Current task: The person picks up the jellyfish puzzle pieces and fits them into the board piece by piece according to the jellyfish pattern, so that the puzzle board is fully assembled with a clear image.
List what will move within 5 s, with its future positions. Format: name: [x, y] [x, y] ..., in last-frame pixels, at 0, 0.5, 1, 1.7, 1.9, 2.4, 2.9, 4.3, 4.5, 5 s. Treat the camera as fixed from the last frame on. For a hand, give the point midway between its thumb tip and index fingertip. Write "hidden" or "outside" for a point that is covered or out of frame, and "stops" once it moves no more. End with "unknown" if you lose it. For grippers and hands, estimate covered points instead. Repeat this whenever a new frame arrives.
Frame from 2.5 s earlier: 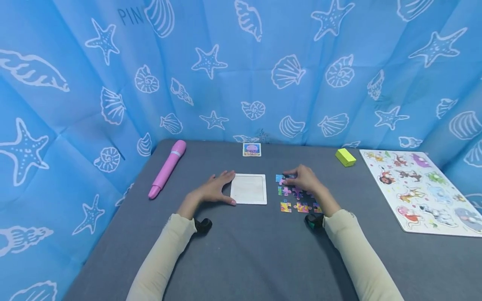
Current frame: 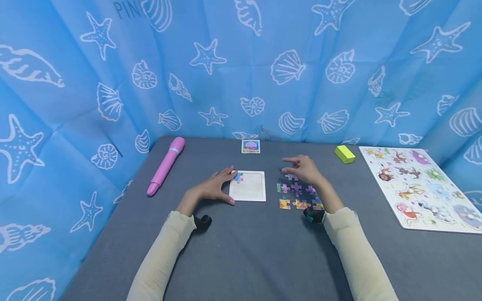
pink puzzle piece with blue edge: [291, 176] [291, 176] [293, 176] [290, 171] [277, 167] [254, 173] [248, 176] [245, 176] [245, 177] [250, 176]
right hand: [287, 166] [304, 174] [302, 177] [298, 172] [285, 168] [261, 174] [256, 176] [251, 175] [254, 173] [284, 163]

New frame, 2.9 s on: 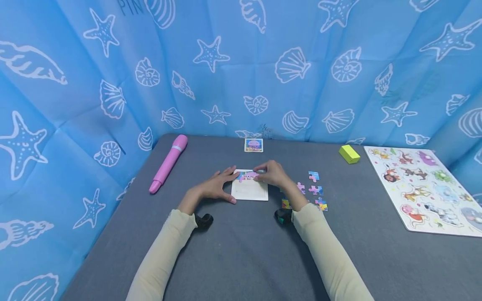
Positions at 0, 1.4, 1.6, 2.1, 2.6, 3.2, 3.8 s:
right hand: [258, 175] [253, 175] [256, 172] [287, 163] [317, 167] [322, 174] [323, 175]

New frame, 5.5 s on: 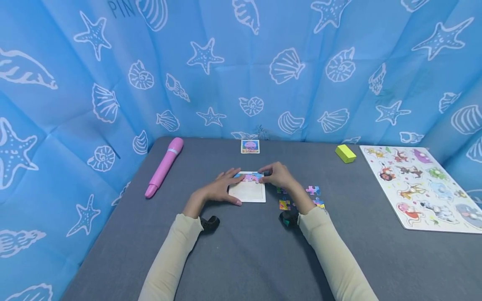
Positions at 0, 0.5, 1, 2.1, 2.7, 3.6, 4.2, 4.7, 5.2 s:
green and pink edge puzzle piece: [282, 188] [282, 188] [282, 188] [282, 188] [282, 188] [271, 185] [240, 186] stops
right hand: [263, 177] [260, 178] [260, 178] [281, 177] [289, 189] [277, 186] [246, 186] stops

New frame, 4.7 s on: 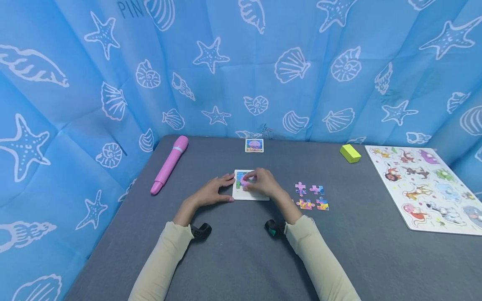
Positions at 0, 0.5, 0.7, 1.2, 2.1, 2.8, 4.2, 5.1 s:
pink cross-shaped puzzle piece: [300, 187] [300, 187] [300, 187] [300, 187] [300, 187] [300, 187] [257, 181] [250, 182]
right hand: [248, 184] [248, 184] [248, 183] [266, 178] [312, 188] [310, 189] [265, 183] [255, 183]

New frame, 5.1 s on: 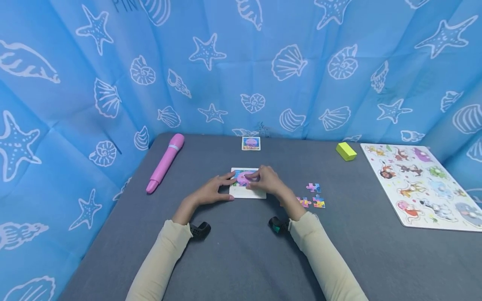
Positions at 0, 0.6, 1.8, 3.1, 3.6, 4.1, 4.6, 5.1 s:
pink and dark blue edge puzzle piece: [313, 187] [313, 187] [314, 186] [260, 179] stops
right hand: [251, 182] [271, 176] [324, 188] [269, 181] [264, 182] [261, 183] [266, 183] [288, 191]

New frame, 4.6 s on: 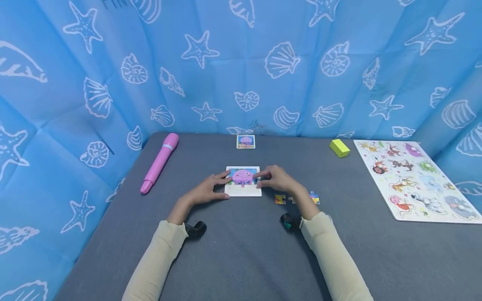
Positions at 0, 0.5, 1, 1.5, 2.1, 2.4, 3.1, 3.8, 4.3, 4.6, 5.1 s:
yellow and orange corner puzzle piece: [280, 199] [280, 199] [281, 198] [280, 197] [267, 192] [248, 188] [233, 189] stops
right hand: [261, 181] [282, 189] [289, 198] [288, 199] [275, 193] [256, 190] [240, 189] [236, 188] [238, 188] [239, 187] [266, 183]

